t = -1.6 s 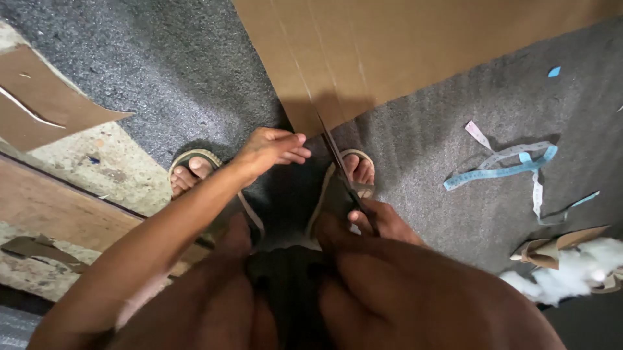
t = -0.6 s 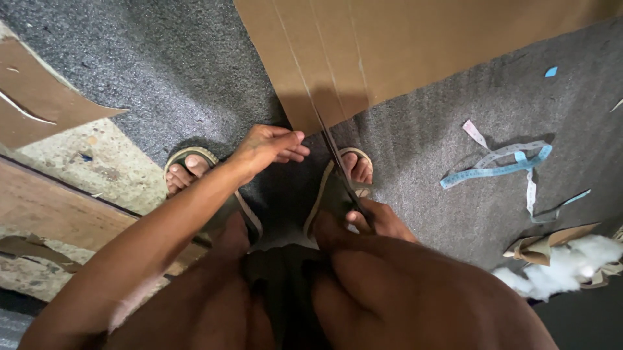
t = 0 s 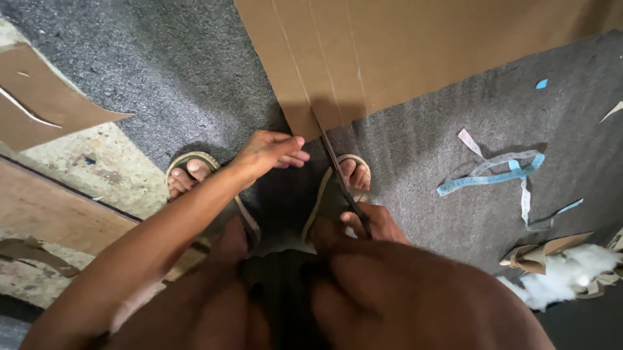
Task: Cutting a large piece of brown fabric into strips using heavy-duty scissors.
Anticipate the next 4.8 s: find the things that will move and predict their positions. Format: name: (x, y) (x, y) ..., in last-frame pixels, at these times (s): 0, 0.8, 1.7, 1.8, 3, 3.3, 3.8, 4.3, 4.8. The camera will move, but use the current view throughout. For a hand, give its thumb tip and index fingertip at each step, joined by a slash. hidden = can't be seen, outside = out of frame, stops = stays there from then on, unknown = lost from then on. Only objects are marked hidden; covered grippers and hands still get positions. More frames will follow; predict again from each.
large black-handled scissors: (339, 177) (336, 162) (326, 132) (322, 122) (303, 61) (303, 60) (291, 22) outside outside
large brown fabric sheet: (399, 47) (410, 32) (415, 10) (415, 7) outside outside outside outside outside
right hand: (344, 218)/(352, 229) (347, 196)/(351, 196) (329, 173)/(339, 181) (328, 164)/(334, 173) (307, 106)/(323, 124) (309, 105)/(321, 120) (295, 64)/(305, 87) (276, 11)/(290, 46) outside

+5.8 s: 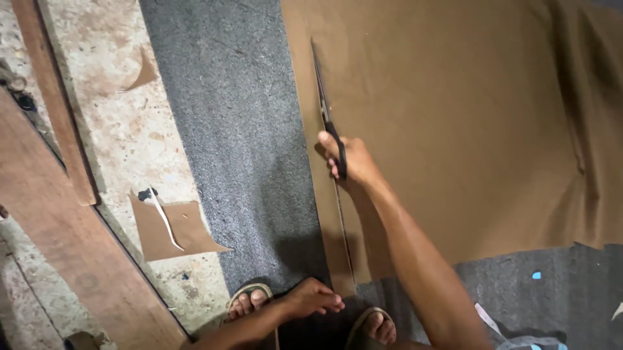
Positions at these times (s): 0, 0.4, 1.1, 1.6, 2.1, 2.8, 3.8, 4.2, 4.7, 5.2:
large black-handled scissors: (325, 112) (322, 99) (326, 129) (391, 330) (385, 342) (385, 327) (382, 326) (384, 329) (381, 312) (382, 310)
large brown fabric sheet: (448, 131) (446, 131) (449, 134) (439, 200) (439, 200) (425, 224) (427, 222) (425, 218) (429, 216) (430, 213)
left hand: (339, 299)/(340, 307) (340, 307)/(342, 315) (337, 308)/(340, 316) (353, 300)/(358, 289) (354, 287)/(358, 282) (357, 285)/(354, 280) stops
right hand: (322, 134)/(329, 157) (317, 120)/(326, 142) (320, 147)/(328, 167) outside outside outside outside outside (383, 349)/(375, 342) (382, 343)/outside

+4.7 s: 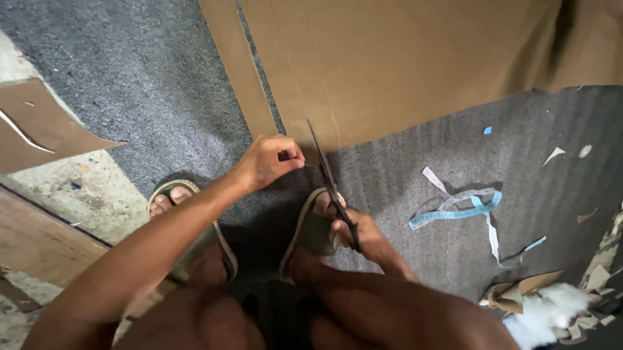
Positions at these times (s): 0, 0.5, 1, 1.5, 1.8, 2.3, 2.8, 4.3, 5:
large black-handled scissors: (332, 190) (333, 189) (327, 170) (318, 144) (312, 119) (312, 106) (306, 92) (297, 6) outside
large brown fabric sheet: (385, 63) (385, 58) (390, 47) (398, 34) (398, 25) (402, 12) outside outside outside
left hand: (301, 164)/(291, 161) (301, 163)/(294, 159) (302, 162)/(293, 159) (303, 161)/(294, 157) (303, 159)/(297, 156) (306, 157)/(296, 152) (304, 145)/(301, 143) (259, 54)/(267, 34) (264, 51)/(269, 23)
right hand: (336, 225)/(327, 220) (334, 220)/(338, 229) (329, 199)/(327, 210) (322, 178)/(329, 191) (315, 153)/(314, 161) (316, 143)/(319, 155) (309, 124)/(312, 142) (297, 48)/(307, 73) outside

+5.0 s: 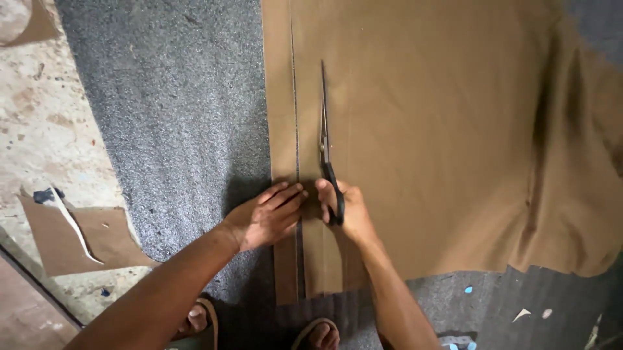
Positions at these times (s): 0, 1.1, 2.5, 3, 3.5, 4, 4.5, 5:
large black-handled scissors: (326, 150) (327, 60) outside (330, 163) (345, 328) (344, 309) (346, 302) (346, 290)
left hand: (291, 228)/(300, 207) (291, 218)/(299, 200) (292, 210)/(300, 190) (287, 223)/(293, 203) (305, 241)/(308, 226) (308, 286)/(317, 273) stops
right hand: (323, 183)/(318, 192) (320, 93)/(323, 120) outside (316, 196)/(327, 216) outside (343, 342)/(346, 342) (342, 334)/(343, 329) (341, 319)/(340, 319)

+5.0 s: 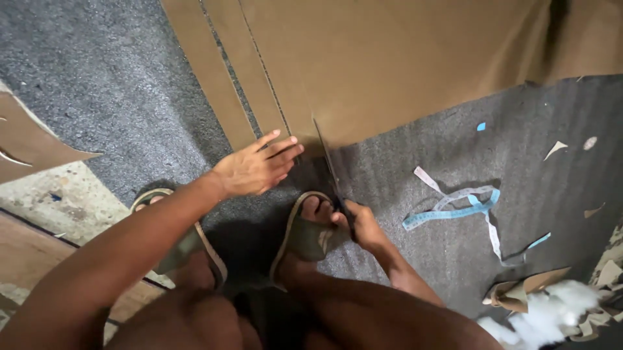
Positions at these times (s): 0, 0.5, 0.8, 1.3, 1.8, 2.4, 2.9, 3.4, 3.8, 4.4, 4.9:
large black-handled scissors: (335, 185) (328, 164) (328, 160) (321, 129) (312, 86) (293, 6) outside outside outside outside outside
left hand: (281, 177)/(289, 161) (279, 180)/(292, 164) (281, 179)/(292, 162) (283, 177)/(293, 159) (283, 173)/(292, 155) (285, 162)/(293, 143) (279, 153)/(287, 135) (274, 147)/(285, 128) outside outside outside
right hand: (333, 216)/(333, 217) (329, 198)/(334, 205) (327, 189)/(335, 202) (319, 158)/(327, 173) (313, 120)/(321, 140) (296, 44)/(306, 74) outside/(290, 22) outside outside outside outside

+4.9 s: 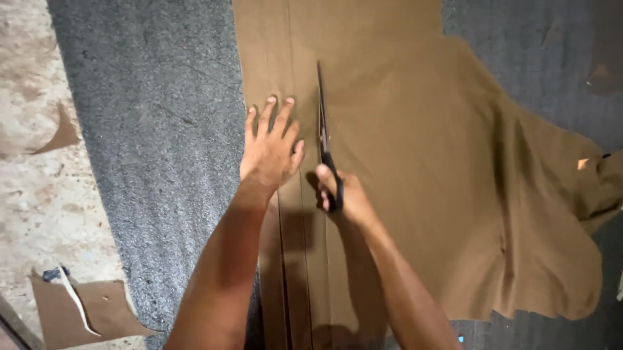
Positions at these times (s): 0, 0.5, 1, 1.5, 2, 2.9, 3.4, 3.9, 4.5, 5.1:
large black-handled scissors: (324, 140) (322, 101) (320, 90) (310, 70) (305, 22) outside (274, 56) (261, 118) (262, 119) (267, 128)
left hand: (301, 145)/(295, 122) (301, 141)/(293, 118) (301, 151)/(295, 132) (295, 152)/(287, 137) (296, 152)/(290, 134) (295, 157)/(293, 141) unknown
right hand: (321, 169)/(322, 189) (318, 129)/(319, 152) (318, 117)/(318, 137) (307, 99)/(312, 117) (303, 51)/(309, 74) (314, 9)/(304, 20) unknown

